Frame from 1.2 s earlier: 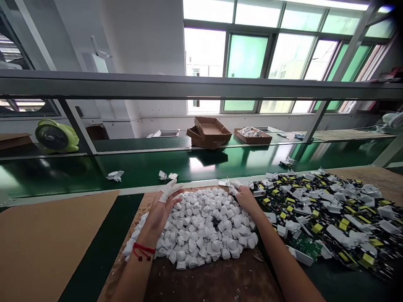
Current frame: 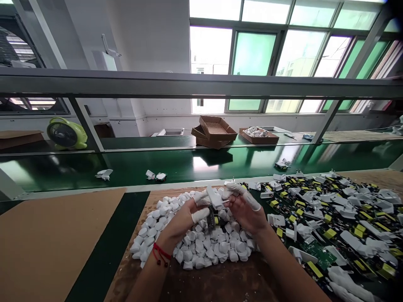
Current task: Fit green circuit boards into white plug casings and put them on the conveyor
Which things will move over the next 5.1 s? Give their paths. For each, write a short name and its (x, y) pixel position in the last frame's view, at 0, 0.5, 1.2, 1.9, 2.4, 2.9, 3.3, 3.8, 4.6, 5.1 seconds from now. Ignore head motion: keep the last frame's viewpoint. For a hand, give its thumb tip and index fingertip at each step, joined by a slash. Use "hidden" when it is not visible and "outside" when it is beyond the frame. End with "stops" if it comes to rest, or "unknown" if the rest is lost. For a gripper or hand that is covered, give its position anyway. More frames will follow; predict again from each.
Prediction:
green circuit board with white plug: (213, 211) (191, 199) (189, 195) (193, 197) (200, 206) (200, 206) (201, 207) (203, 218) stops
left hand: (212, 211)/(213, 196) (193, 192)/(197, 192) (196, 194)/(196, 195) (203, 204)/(198, 186) (214, 220)/(211, 195) (211, 219)/(206, 198) (211, 221)/(208, 198) (214, 239)/(216, 197) (214, 235)/(218, 197) (214, 236)/(217, 201)
right hand: (243, 191)/(226, 188) (219, 200)/(212, 195) (227, 214)/(216, 213) (217, 202)/(211, 199) (211, 208)/(204, 203) (213, 208)/(208, 201) (212, 206)/(210, 194) (212, 222)/(200, 198) stops

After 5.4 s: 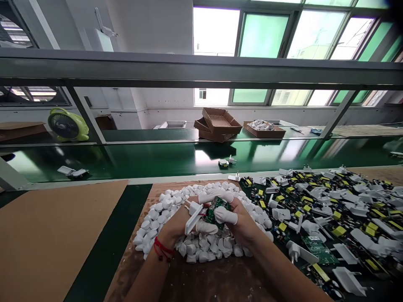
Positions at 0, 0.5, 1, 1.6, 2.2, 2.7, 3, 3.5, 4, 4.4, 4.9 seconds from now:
green circuit board with white plug: (210, 213) (210, 214) (209, 214) (208, 209) (206, 206) (204, 203) (211, 210) (176, 182) (188, 184) (192, 185) (215, 215)
small white pad: (220, 214) (221, 213) (222, 214) (218, 205) (217, 202) (215, 200) (221, 203) hidden hidden hidden hidden
left hand: (222, 230)/(226, 193) (222, 230)/(226, 193) (225, 233)/(226, 191) (221, 221)/(218, 186) (219, 221)/(219, 190) (221, 214)/(217, 211) (225, 222)/(222, 192) (197, 185)/(190, 172) (202, 191)/(192, 182) (205, 192)/(195, 180) (215, 231)/(210, 179)
right hand: (215, 215)/(208, 194) (215, 208)/(207, 195) (218, 199)/(211, 201) (216, 197)/(206, 192) (220, 198)/(209, 188) (214, 209)/(204, 186) (216, 210)/(207, 189) (220, 202)/(211, 197) (228, 210)/(219, 207) (229, 207)/(220, 208) (226, 196)/(221, 183)

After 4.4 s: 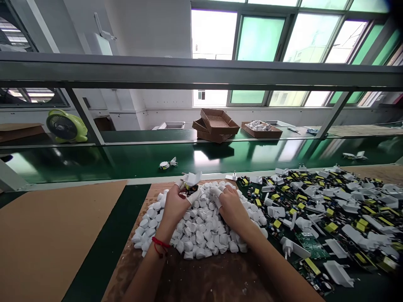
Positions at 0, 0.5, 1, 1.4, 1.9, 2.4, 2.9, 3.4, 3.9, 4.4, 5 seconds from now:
green circuit board with white plug: (190, 185) (211, 213) (209, 219) (213, 225) (216, 225) (215, 217) (213, 220) (215, 218) stops
left hand: (202, 191)/(193, 180) (211, 228)/(207, 179) (201, 234)/(208, 178) (209, 243)/(215, 182) (206, 242)/(215, 178) (206, 230)/(211, 178) (204, 230)/(211, 178) (207, 231)/(211, 178) (204, 225)/(208, 179) (204, 233)/(211, 178) (204, 230)/(213, 178)
right hand: (226, 206)/(217, 207) (221, 194)/(217, 182) (217, 212)/(210, 202) (217, 218)/(207, 216) (218, 214)/(212, 216) (218, 207)/(209, 210) (213, 212)/(205, 210) (213, 210)/(207, 205) unknown

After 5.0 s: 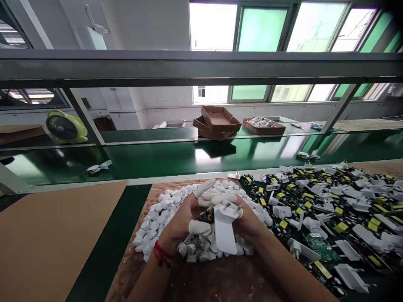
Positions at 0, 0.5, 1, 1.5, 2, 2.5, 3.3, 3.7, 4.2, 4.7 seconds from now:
green circuit board with white plug: (217, 220) (218, 209) (224, 216) (219, 212) (221, 214) (217, 230) (170, 177) (172, 168) (177, 167) (177, 167)
left hand: (207, 236)/(215, 177) (222, 227)/(211, 176) (227, 234)/(218, 180) (226, 223)/(216, 180) (225, 231)/(212, 177) (219, 251)/(215, 177) (169, 183)/(171, 178) (159, 178)/(164, 169) (165, 177)/(171, 165) (166, 178)/(173, 166)
right hand: (220, 206)/(216, 203) (218, 198)/(214, 202) (219, 197)/(219, 203) (220, 195)/(224, 210) (221, 194)/(216, 197) (225, 214)/(220, 208) (243, 180)/(221, 176) (254, 172)/(235, 171) (250, 183)/(246, 186) (250, 185)/(247, 188)

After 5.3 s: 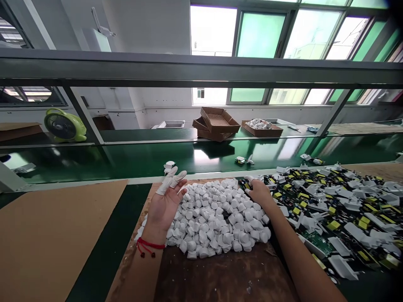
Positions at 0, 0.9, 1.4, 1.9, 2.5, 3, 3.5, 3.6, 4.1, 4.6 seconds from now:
green circuit board with white plug: (246, 184) (198, 199) (186, 189) (188, 187) (187, 187) (191, 187) (203, 198) (204, 199) (202, 206) (204, 216)
small white pad: hidden hidden hidden hidden hidden hidden hidden hidden (216, 208) (219, 217)
left hand: (172, 178)/(174, 165) (212, 201)/(211, 188) (191, 188)/(194, 185) (194, 188)/(195, 186) (194, 188)/(194, 187) (200, 191)/(197, 187) (216, 213)/(209, 192) (218, 216)/(211, 192) (211, 219)/(208, 189) (209, 222)/(208, 201)
right hand: (250, 191)/(245, 184) (218, 194)/(214, 184) (228, 198)/(219, 196) (225, 204)/(225, 204) (223, 205)/(224, 206) (227, 207)/(226, 207) (225, 194)/(219, 192) (219, 202)/(215, 198) (215, 211)/(208, 182) (218, 219)/(207, 192)

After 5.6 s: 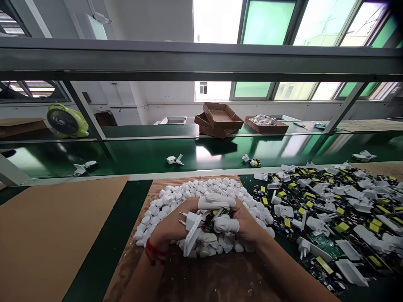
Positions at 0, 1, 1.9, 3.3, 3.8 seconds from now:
green circuit board with white plug: (204, 224) (206, 213) (207, 203) (214, 216) (179, 181)
small white pad: (220, 223) (222, 214) (220, 203) (227, 208) hidden
left hand: (220, 231)/(235, 205) (218, 238)/(223, 193) (221, 214)/(226, 192) (232, 227)/(231, 194) (197, 186)/(193, 182)
right hand: (219, 227)/(200, 202) (225, 200)/(208, 200) (221, 197)/(211, 177) (220, 211)/(207, 183) (227, 198)/(221, 199)

